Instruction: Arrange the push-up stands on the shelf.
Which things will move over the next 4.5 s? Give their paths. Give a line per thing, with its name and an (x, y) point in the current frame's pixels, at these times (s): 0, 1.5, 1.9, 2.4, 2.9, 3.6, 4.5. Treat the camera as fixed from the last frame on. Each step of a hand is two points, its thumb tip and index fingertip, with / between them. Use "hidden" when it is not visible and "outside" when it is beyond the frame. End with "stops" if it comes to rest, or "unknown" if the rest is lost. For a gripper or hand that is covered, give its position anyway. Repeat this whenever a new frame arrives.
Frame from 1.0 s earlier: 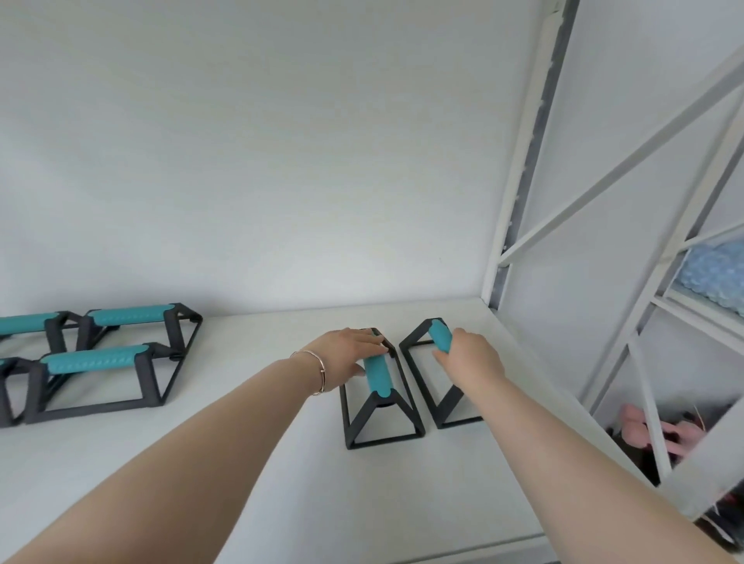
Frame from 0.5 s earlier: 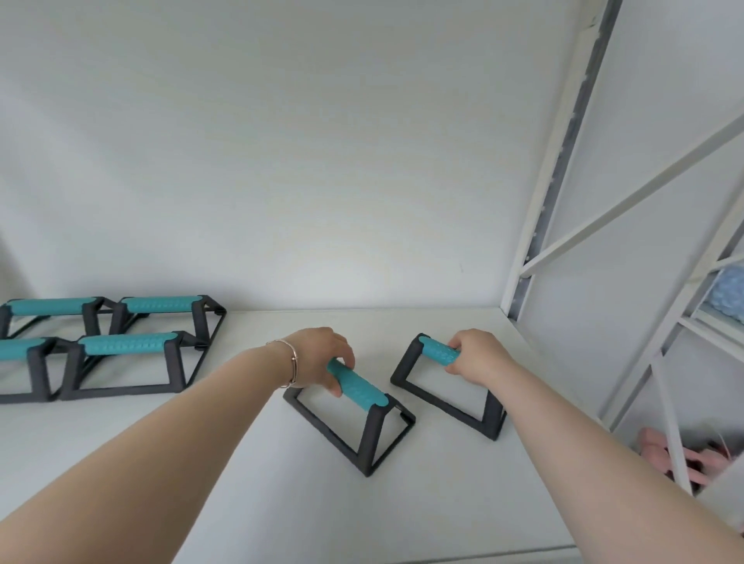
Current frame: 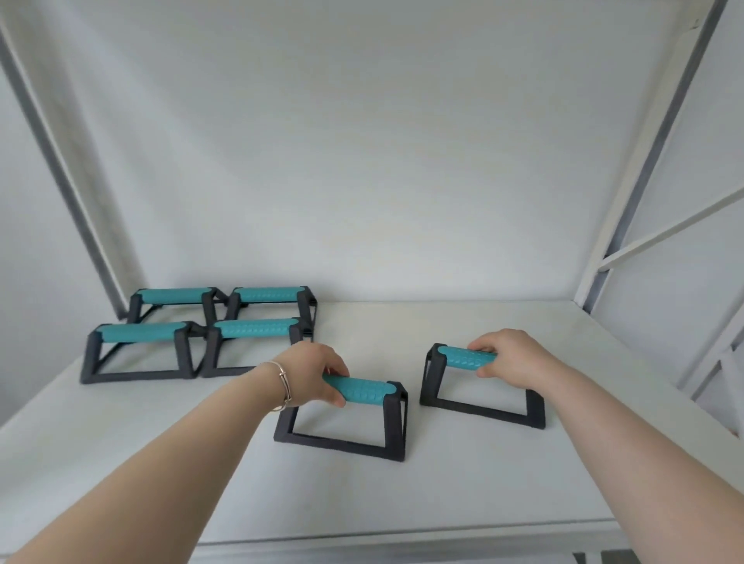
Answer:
black push-up stand with teal grip: (344, 413) (80, 420) (84, 417) (84, 417) (89, 413) (93, 413) (94, 414)
black push-up stand with teal grip: (482, 383) (228, 410) (224, 408) (222, 410) (224, 409) (230, 409) (230, 405)
left hand: (346, 398)/(347, 377) (85, 403)/(104, 375) (93, 396)/(113, 373) (111, 397)/(126, 374) (113, 388)/(129, 372) (116, 388)/(132, 372) (120, 387)/(135, 371)
right hand: (479, 374)/(469, 350) (215, 400)/(224, 371) (206, 392)/(213, 372) (188, 399)/(203, 376) (190, 393)/(205, 369) (196, 392)/(211, 367) (197, 391)/(213, 366)

